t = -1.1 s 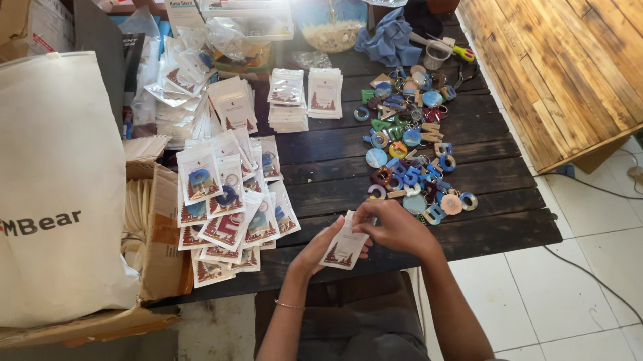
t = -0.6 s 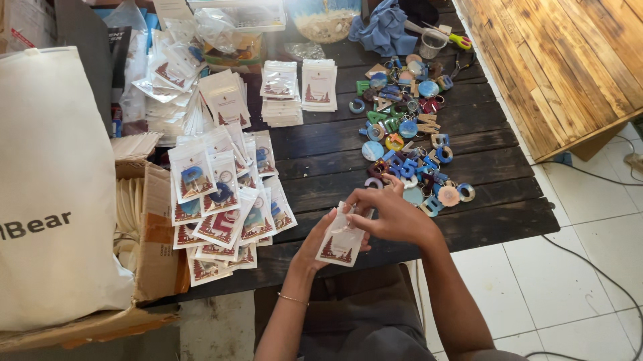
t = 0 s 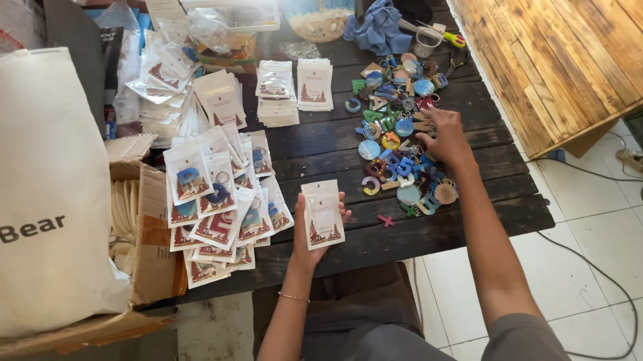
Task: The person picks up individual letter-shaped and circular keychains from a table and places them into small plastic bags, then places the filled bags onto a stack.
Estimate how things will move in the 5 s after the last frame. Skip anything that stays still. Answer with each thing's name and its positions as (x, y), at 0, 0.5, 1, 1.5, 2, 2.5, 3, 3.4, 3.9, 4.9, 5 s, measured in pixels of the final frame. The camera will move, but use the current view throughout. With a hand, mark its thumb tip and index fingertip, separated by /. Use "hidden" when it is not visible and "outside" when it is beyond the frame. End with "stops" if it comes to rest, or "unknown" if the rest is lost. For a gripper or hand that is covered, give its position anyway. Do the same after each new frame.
small white printed plastic bag: (323, 215) (323, 214) (325, 209) (323, 209) (327, 218) (331, 225) (329, 224) (337, 222) (344, 225) (334, 223) (335, 222)
blue and tan letter keychain: hidden (429, 122) (389, 141) (358, 162) (334, 182) (336, 198) (333, 204) (339, 194) (346, 199) (338, 195) (339, 194)
left hand: (300, 191)/(342, 192) (298, 191)/(341, 192) (299, 186)/(344, 188) (295, 188)/(344, 189) (309, 195)/(351, 202) (314, 200)/(355, 208) (320, 200)/(353, 204) (318, 195)/(355, 202) (351, 218)/(360, 211) (325, 197)/(357, 202) (325, 198)/(358, 203)
right hand: (422, 136)/(422, 109) (429, 125)/(433, 108) (397, 151)/(394, 125) (363, 168)/(362, 153) (342, 182)/(343, 171) (343, 194)/(338, 189) (340, 197)/(334, 196) (343, 190)/(341, 186) (350, 196)/(347, 192) (346, 193)/(341, 189) (346, 195)/(342, 189)

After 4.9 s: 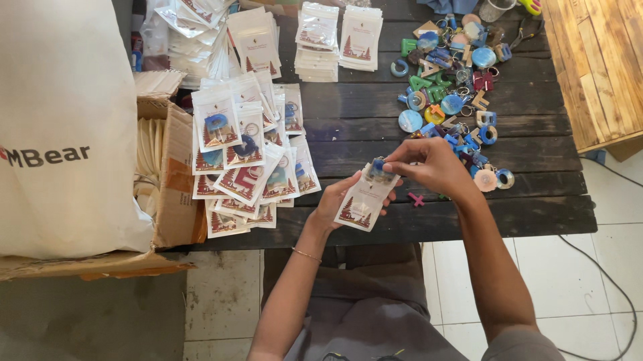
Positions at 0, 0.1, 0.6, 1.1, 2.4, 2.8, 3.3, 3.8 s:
blue and tan letter keychain: (378, 170) (378, 169) (376, 163) (374, 182) (366, 205) (366, 210) (366, 199) (371, 194)
left hand: (360, 170)/(393, 181) (360, 171)/(394, 181) (356, 168)/(390, 177) (360, 174)/(391, 184) (357, 175)/(388, 181) (357, 174)/(389, 174) (352, 159)/(359, 192) (370, 167)/(366, 167)
right hand: (387, 170)/(382, 164) (387, 171)/(383, 165) (385, 163)/(386, 153) (382, 178)/(382, 171) (379, 191)/(376, 195) (377, 183)/(374, 193) (379, 178)/(380, 157) (376, 170)/(381, 156)

